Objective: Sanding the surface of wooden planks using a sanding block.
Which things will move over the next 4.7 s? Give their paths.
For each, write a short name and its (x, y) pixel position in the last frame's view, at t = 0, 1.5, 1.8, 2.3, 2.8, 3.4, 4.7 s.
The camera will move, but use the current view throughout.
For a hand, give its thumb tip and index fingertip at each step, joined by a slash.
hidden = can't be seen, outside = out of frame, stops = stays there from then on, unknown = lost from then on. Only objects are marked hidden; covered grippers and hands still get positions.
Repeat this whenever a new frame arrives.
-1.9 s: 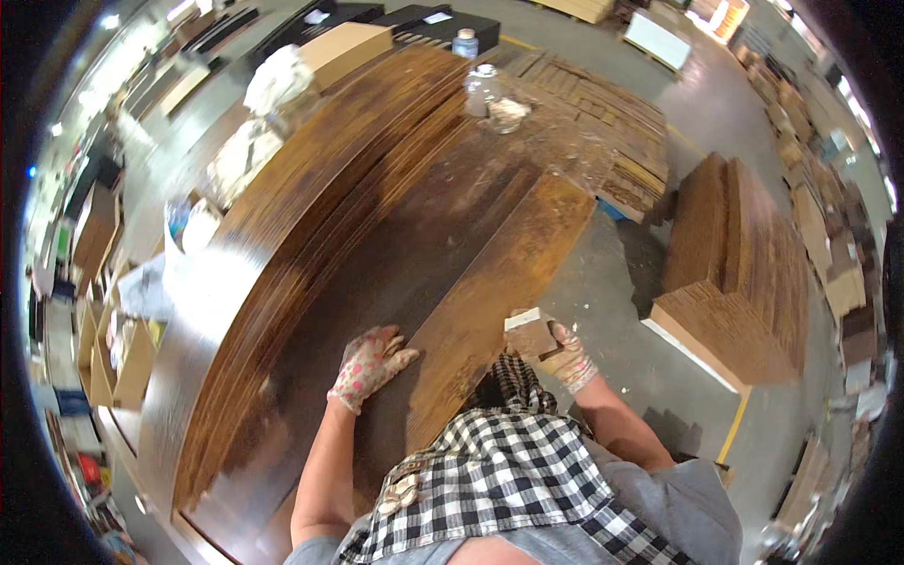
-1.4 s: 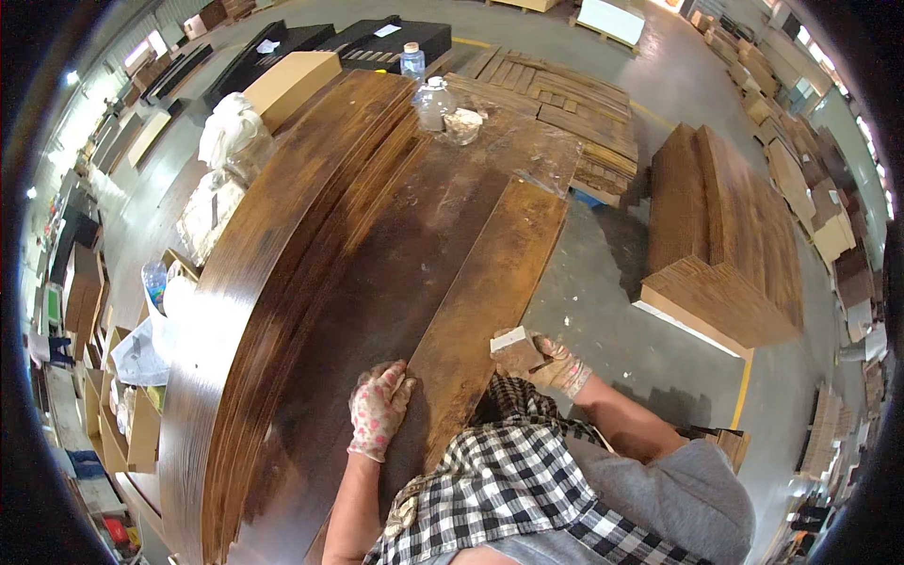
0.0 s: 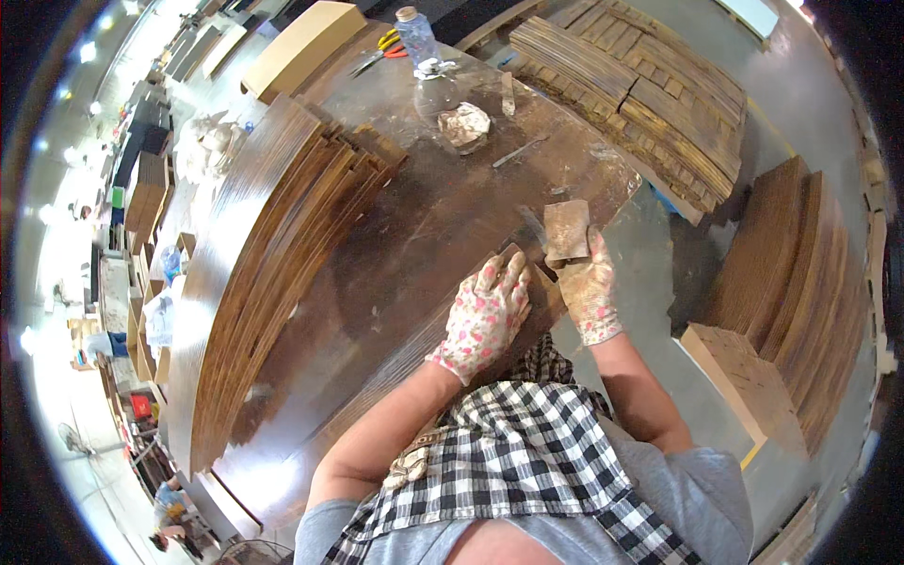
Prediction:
sanding block: (566, 230) (515, 250) (490, 287) (468, 304) (475, 326) (482, 324) (496, 327)
stained rag: (514, 257) (462, 301) (456, 319) (436, 335) (436, 341) (442, 341) (453, 342)
dark metal scraper blade: (533, 225) (533, 225) (533, 225) (533, 225) hidden hidden (536, 268)
left hand: (519, 312)/(521, 274) (487, 312)/(453, 259) (481, 337)/(449, 258) (432, 322)/(450, 264) (436, 337)/(464, 281) (443, 333)/(479, 282) (464, 339)/(486, 285)
right hand: (595, 234)/(570, 220) (554, 240)/(526, 229) (513, 270)/(493, 274) (544, 224)/(549, 228) (558, 214)/(558, 192) (534, 189)/(540, 183) (554, 290)/(547, 263)

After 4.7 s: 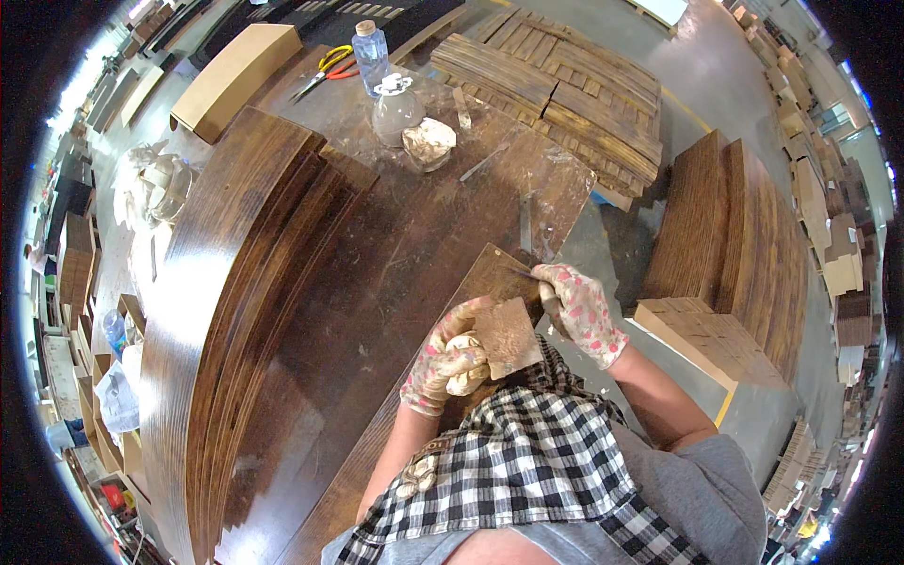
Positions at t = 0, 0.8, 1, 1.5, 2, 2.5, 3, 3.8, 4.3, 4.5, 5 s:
sanding block: (506, 336) (489, 309) (483, 303) (485, 299) (483, 296) (483, 293) (485, 296) (482, 294) (477, 293) (477, 292) (451, 288)
stained rag: (465, 362) (455, 338) (450, 332) (454, 331) (453, 327) (457, 325) (457, 326) (455, 325) (452, 326) (452, 328) (439, 337)
dark metal scraper blade: (524, 273) (511, 265) (511, 262) (508, 261) (505, 256) (510, 255) (503, 248) (508, 263) (495, 254) (494, 242) (496, 210)
left hand: (482, 354)/(481, 298) (473, 333)/(451, 286) (464, 321)/(450, 285) (464, 316)/(451, 281) (466, 315)/(452, 279) (466, 314)/(453, 279) (466, 314)/(455, 282) (465, 313)/(446, 277) (461, 311)/(448, 278) (460, 311)/(444, 276) (432, 307)/(409, 272)
right hand: (545, 290)/(533, 266) (544, 301)/(518, 262) (544, 302)/(519, 268) (540, 295)/(517, 261) (535, 295)/(514, 257) (540, 294)/(520, 260) (530, 284)/(508, 252) (526, 292)/(506, 253) (525, 293)/(502, 253) (525, 273)/(502, 240) (506, 225)/(504, 202)

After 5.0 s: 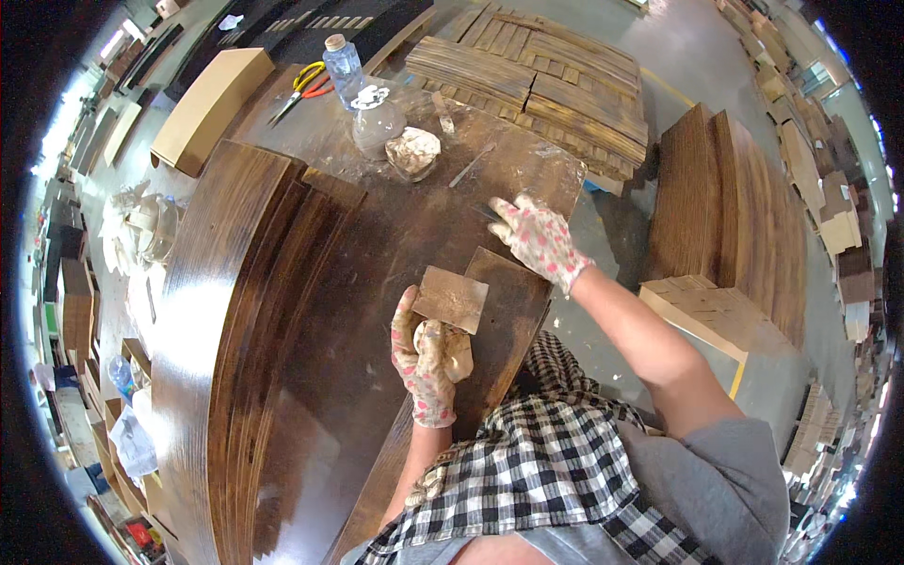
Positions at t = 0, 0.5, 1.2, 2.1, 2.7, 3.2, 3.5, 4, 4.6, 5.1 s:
sanding block: (452, 299) (478, 303) (530, 211) (513, 218) (519, 211) (513, 205) (511, 201) (391, 398) (324, 525) (333, 508)
stained rag: (446, 350) (462, 351) (457, 348) (449, 279) (458, 353) (416, 406) (506, 306) (335, 546) outside outside
left hand: (435, 322)/(408, 288) (458, 325)/(442, 288) (475, 373)/(477, 328) (476, 295)/(486, 265) (499, 386)/(503, 357) (462, 424)/(456, 400) (531, 350)/(527, 324) (365, 543)/(339, 541) outside outside
right hand: (501, 228)/(496, 204) (505, 281)/(482, 274) (539, 213)/(531, 199) (515, 228)/(522, 200) (525, 218)/(526, 190) (522, 210)/(519, 188) (524, 207)/(532, 179) (417, 428)/(381, 359) (331, 543)/(311, 499) (337, 525)/(324, 484)

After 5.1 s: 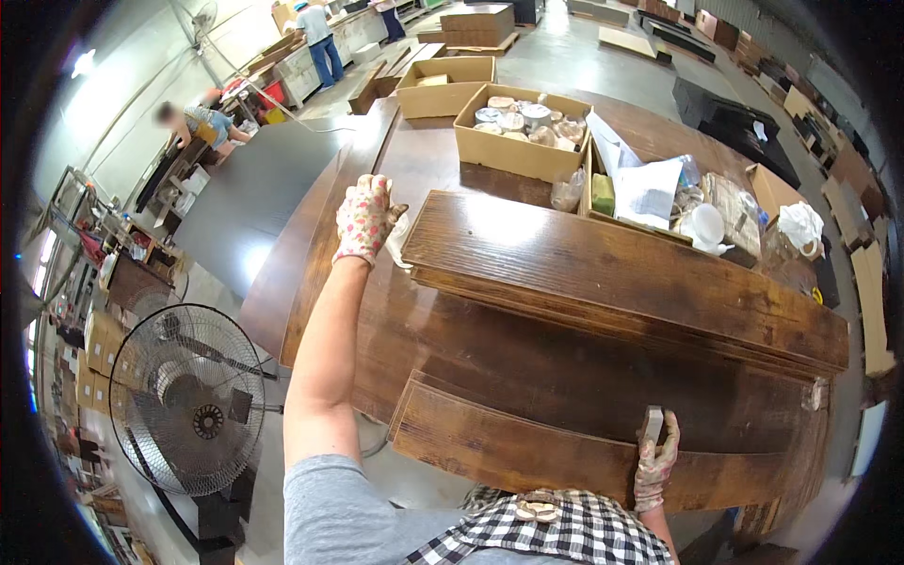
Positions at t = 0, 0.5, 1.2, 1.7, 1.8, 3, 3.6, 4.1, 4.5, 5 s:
sanding block: (651, 427) (651, 420) (650, 415) (661, 417) (711, 418) (794, 471) stops
stained rag: (390, 215) (276, 258) (308, 253) (442, 303) (585, 375) (777, 456) (772, 458) (783, 447) (781, 442) (774, 457)
clear bottle with white cap: (400, 240) (340, 256) (348, 275) (313, 250) stops
left hand: (397, 201)/(383, 186) (289, 247)/(283, 252) (318, 252)/(304, 241) (440, 311)/(445, 285) (579, 381)/(586, 355) (768, 466)/(781, 459) (765, 463)/(780, 456) (768, 468)/(781, 465) (766, 462)/(779, 457) (756, 478)/(768, 472)
right hand: (645, 437)/(668, 412) (646, 433)/(669, 409) (643, 429)/(666, 406) (659, 431)/(676, 404) (711, 436)/(725, 412) (795, 476)/(795, 473) stops

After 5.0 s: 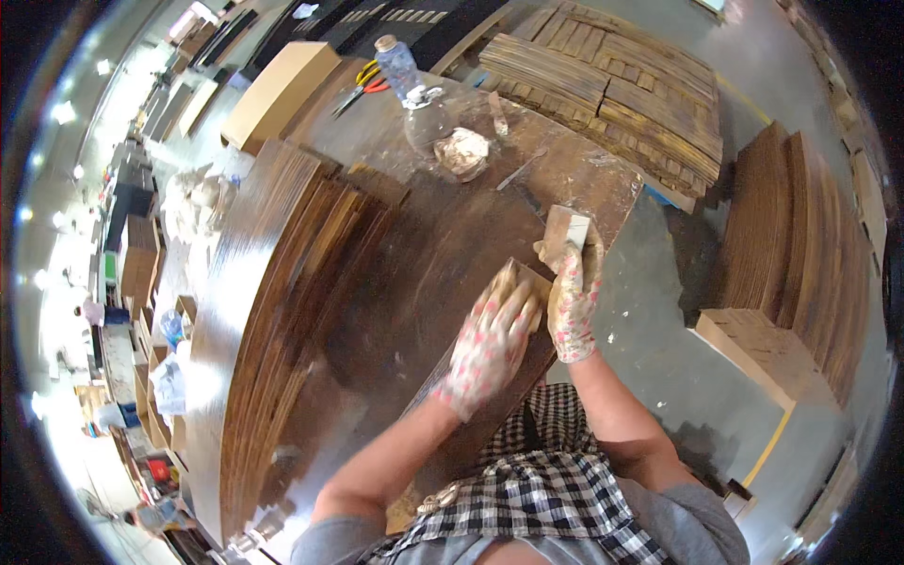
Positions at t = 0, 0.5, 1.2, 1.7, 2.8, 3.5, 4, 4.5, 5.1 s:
sanding block: (566, 234) (568, 231) (571, 229) (578, 228) (579, 196) (605, 108) (645, 159) (648, 189) (395, 386)
stained rag: (514, 278) (516, 254) (502, 312) (508, 259) hidden hidden outside (331, 551) (404, 451)
long dark wooden plank: (452, 424) (452, 424) (452, 424) (452, 424) (477, 407) (439, 439) (444, 465) (451, 463) (391, 474)
left hand: (522, 331)/(532, 300) (530, 313)/(535, 279) (518, 341)/(521, 308) (530, 302)/(532, 270) (307, 556)/(301, 554) (298, 557)/(298, 553) outside outside (418, 476)/(404, 460)
right hand: (570, 247)/(581, 218) (577, 243)/(579, 215) (585, 241)/(581, 217) (588, 243)/(585, 217) (570, 198)/(574, 184) (588, 114)/(605, 103) (654, 128)/(630, 129) (664, 176)/(650, 176) (404, 405)/(404, 359)

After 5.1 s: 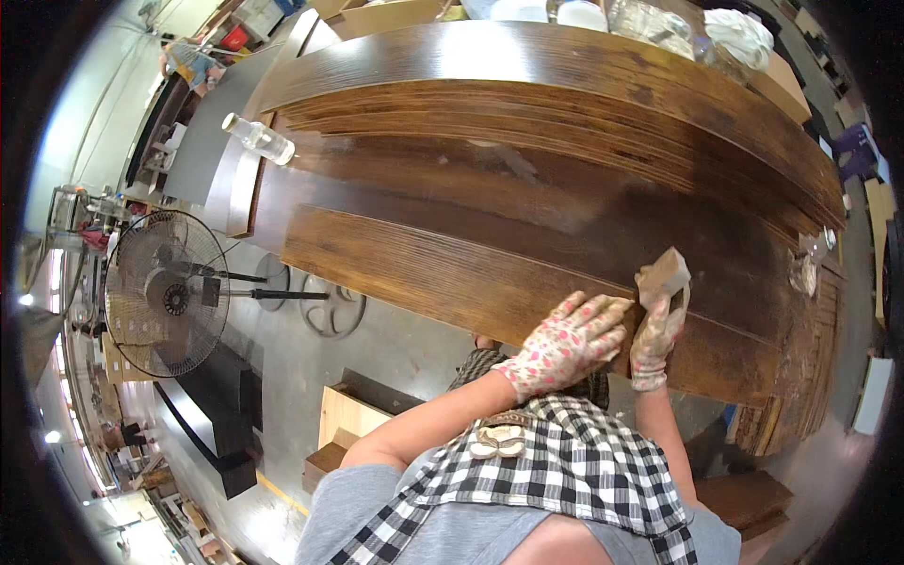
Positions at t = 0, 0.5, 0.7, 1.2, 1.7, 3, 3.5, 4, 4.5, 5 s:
sanding block: (662, 277) (702, 290) (678, 273) (328, 203) (298, 262) (452, 231) (310, 219) (287, 307) (368, 217) (436, 239)
stained rag: (613, 311) (439, 240) (319, 210) hidden hidden (424, 271) (427, 268) (431, 264) (417, 282) (441, 292)
left hand: (580, 334)/(601, 315) (424, 260)/(429, 236) (332, 237)/(331, 218) (414, 287)/(414, 267) (423, 282)/(430, 255) (421, 314)/(427, 293) (426, 307)/(436, 284) (420, 300)/(432, 275) (413, 321)/(422, 300) (428, 329)/(439, 310)
right hand: (665, 296)/(682, 276) (701, 300)/(715, 288) (668, 280)/(692, 260) (338, 222)/(322, 190) (307, 263)/(291, 243) (454, 252)/(446, 215) (314, 239)/(307, 218) (296, 311)/(284, 289) (376, 236)/(371, 207) (443, 264)/(449, 236)

